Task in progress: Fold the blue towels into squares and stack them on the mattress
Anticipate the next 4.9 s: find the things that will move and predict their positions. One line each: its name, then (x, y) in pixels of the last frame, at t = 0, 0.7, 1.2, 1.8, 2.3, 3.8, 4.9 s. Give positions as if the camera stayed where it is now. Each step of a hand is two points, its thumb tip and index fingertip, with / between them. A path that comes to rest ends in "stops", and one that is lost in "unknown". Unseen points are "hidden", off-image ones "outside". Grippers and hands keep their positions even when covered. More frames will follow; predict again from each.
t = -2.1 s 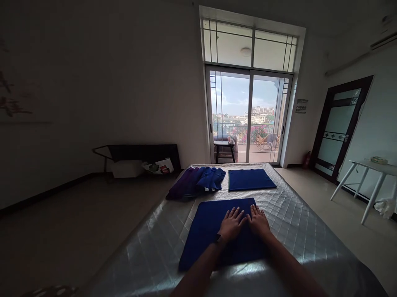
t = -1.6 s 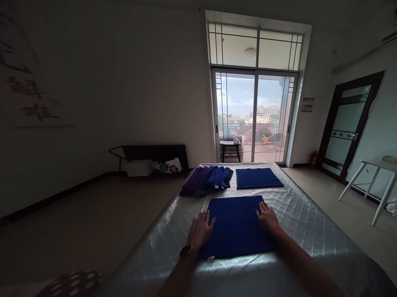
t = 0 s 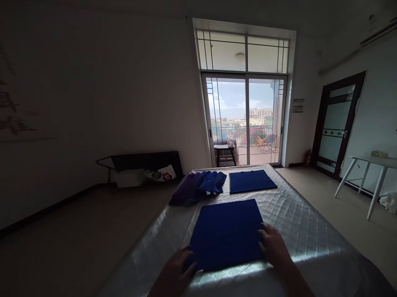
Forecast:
blue towel with white tag: (228, 232) (228, 231) (229, 229) (235, 232) (259, 221) (249, 177) (249, 179)
left hand: (195, 260)/(195, 255) (195, 269)/(194, 264) (190, 265)/(196, 262) (178, 260)/(184, 248) (203, 222)/(213, 212) (232, 192)/(235, 192) (199, 171)/(199, 169)
right hand: (262, 239)/(257, 229) (269, 242)/(266, 250) (267, 230)/(261, 231) (288, 227)/(281, 220) (316, 209)/(309, 201) (271, 186)/(270, 186) (273, 183)/(272, 184)

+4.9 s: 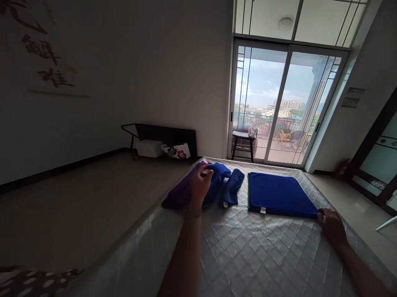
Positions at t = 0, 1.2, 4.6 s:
blue towel with white tag: (214, 177) outside hidden
left hand: (211, 170)/(211, 166) outside unknown

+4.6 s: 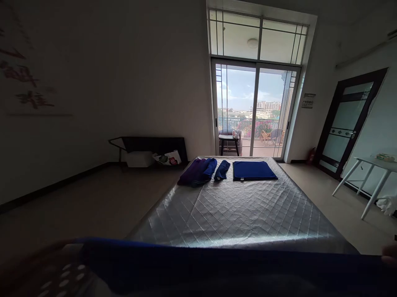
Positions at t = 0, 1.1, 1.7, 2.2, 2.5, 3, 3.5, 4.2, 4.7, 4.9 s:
blue towel with white tag: hidden (237, 178) (233, 207) (234, 211) stops

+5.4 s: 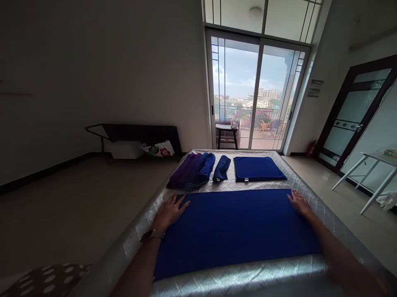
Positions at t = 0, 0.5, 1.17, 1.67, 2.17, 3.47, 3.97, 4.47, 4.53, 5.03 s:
right hand: (285, 195)/(288, 189) (251, 198)/(251, 190) (289, 193)/(292, 188) (237, 209)/(240, 199) (299, 200)/(303, 196) (300, 221)/(304, 211) (300, 220)/(305, 210) (295, 191)/(292, 190) (293, 189)/(290, 189) (288, 188)/(288, 188)

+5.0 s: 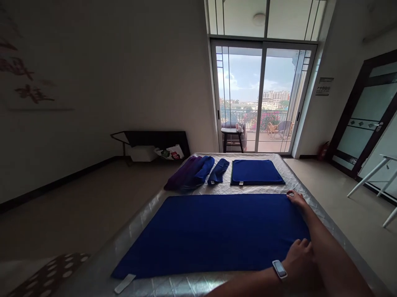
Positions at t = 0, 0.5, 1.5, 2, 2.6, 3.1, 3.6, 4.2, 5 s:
blue towel with white tag: (226, 231) (223, 230) (184, 235) (179, 239) (175, 244) (215, 252) (281, 249) (222, 238) (218, 241)
left hand: (318, 269)/(321, 262) (293, 248)/(295, 243) (114, 269)/(119, 275) (117, 272)/(129, 264) (110, 264)/(121, 254) (114, 254)/(140, 229) outside (177, 262)/(184, 253) (162, 260)/(171, 249)
right hand: (286, 193)/(287, 193) (283, 192)/(285, 195) (169, 195)/(165, 197) (168, 193)/(166, 195) (213, 171)/(215, 172) (261, 147)/(261, 148) (317, 148)/(314, 145) (210, 198)/(203, 199) (264, 277)/(259, 277)

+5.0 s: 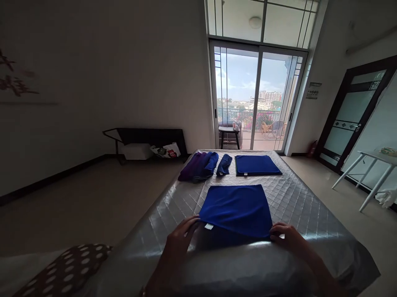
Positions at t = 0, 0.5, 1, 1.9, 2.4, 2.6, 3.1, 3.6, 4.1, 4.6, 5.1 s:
blue towel with white tag: (236, 210) (233, 214) (248, 235) (244, 177) (240, 202) (240, 203) (239, 207) stops
left hand: (198, 223)/(200, 219) (183, 220)/(187, 215) (173, 211)/(177, 207) (208, 160)/(206, 161) (210, 219)/(208, 222) (207, 222)/(207, 224) (203, 228)/(207, 229) (213, 220)/(217, 218) (242, 214)/(237, 203) (218, 218)/(209, 207) (256, 202)/(251, 192)
right hand: (271, 234)/(267, 234) (284, 220)/(277, 217) (323, 207)/(309, 197) (284, 159)/(281, 158) (276, 218)/(272, 219) (278, 222)/(271, 222) (277, 225)/(271, 226) (261, 210)/(260, 203) (259, 212)/(262, 203) (260, 205)/(262, 196) (257, 199)/(259, 191)

